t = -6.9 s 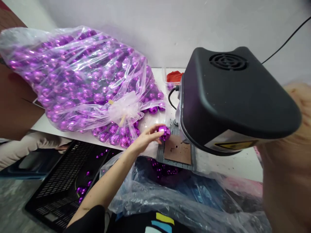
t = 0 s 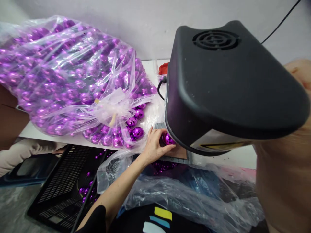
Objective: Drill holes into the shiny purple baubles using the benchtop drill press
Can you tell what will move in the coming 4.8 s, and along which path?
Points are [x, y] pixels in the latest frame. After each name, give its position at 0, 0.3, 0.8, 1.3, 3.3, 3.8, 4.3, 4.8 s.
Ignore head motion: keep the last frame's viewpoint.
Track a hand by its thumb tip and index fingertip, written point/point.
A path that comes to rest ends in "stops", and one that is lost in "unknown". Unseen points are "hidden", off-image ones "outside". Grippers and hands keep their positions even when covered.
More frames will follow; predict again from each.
shiny purple bauble: [168, 139] [171, 142] [173, 141] [173, 141] [155, 177] hidden hidden hidden
shiny purple bauble: [138, 133] [138, 133] [138, 133] [138, 133] [138, 133] [161, 136] [169, 138] [173, 142]
left hand: [175, 147]/[170, 133] [180, 148]/[175, 139] [180, 150]/[176, 137] [180, 149]/[177, 137] [160, 162]/[161, 142] [160, 133]/[161, 130] [174, 143]/[172, 132] [180, 149]/[178, 139]
right hand: [273, 74]/[247, 95] [263, 77]/[248, 94] [271, 77]/[245, 93] [226, 161]/[228, 155] unknown

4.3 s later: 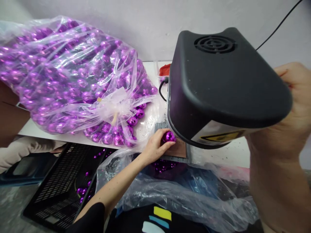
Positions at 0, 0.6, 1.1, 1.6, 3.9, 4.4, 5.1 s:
shiny purple bauble: [139, 113] [139, 113] [139, 113] [139, 113] [148, 123] [148, 123] [159, 143]
left hand: [173, 142]/[172, 132] [180, 148]/[178, 138] [179, 147]/[177, 136] [179, 148]/[177, 136] [146, 126]/[147, 120] [154, 128]/[151, 117] [155, 138]/[161, 138]
right hand: [252, 75]/[243, 89] [250, 76]/[243, 89] [257, 88]/[245, 93] [220, 156]/[221, 156] unknown

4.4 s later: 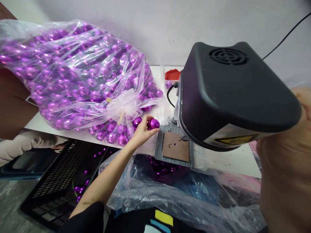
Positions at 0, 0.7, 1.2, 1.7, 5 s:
shiny purple bauble: [154, 124] [164, 144] [166, 140] [175, 142] [178, 143]
left hand: [159, 130]/[156, 119] [160, 140]/[166, 140] [165, 139]/[167, 133] [179, 148]/[177, 137] [182, 151]/[180, 137]

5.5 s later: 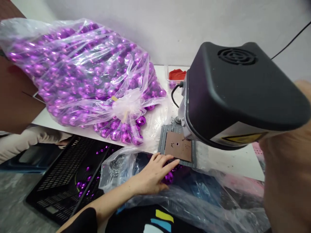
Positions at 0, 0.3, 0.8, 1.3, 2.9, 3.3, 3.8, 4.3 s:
shiny purple bauble: [141, 121] [149, 126] [169, 139] [177, 139] [180, 143] stops
red drill press feed handle: hidden hidden hidden hidden [252, 173] [243, 173] [237, 173] [274, 167]
left hand: [169, 183]/[180, 159] [147, 127]/[149, 120] [169, 139]/[169, 132] [179, 146]/[177, 135] [187, 150]/[184, 139] [187, 149]/[183, 139] stops

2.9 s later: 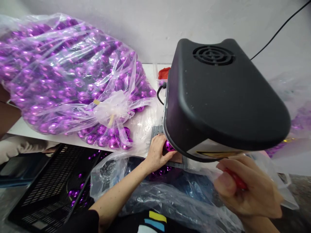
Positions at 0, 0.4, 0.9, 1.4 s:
red drill press feed handle: [236, 179] [228, 178] [223, 176] [255, 172]
right hand: [218, 168]/[214, 164] [213, 167]/[209, 163] [212, 166]/[208, 164] [225, 158]/[220, 152]

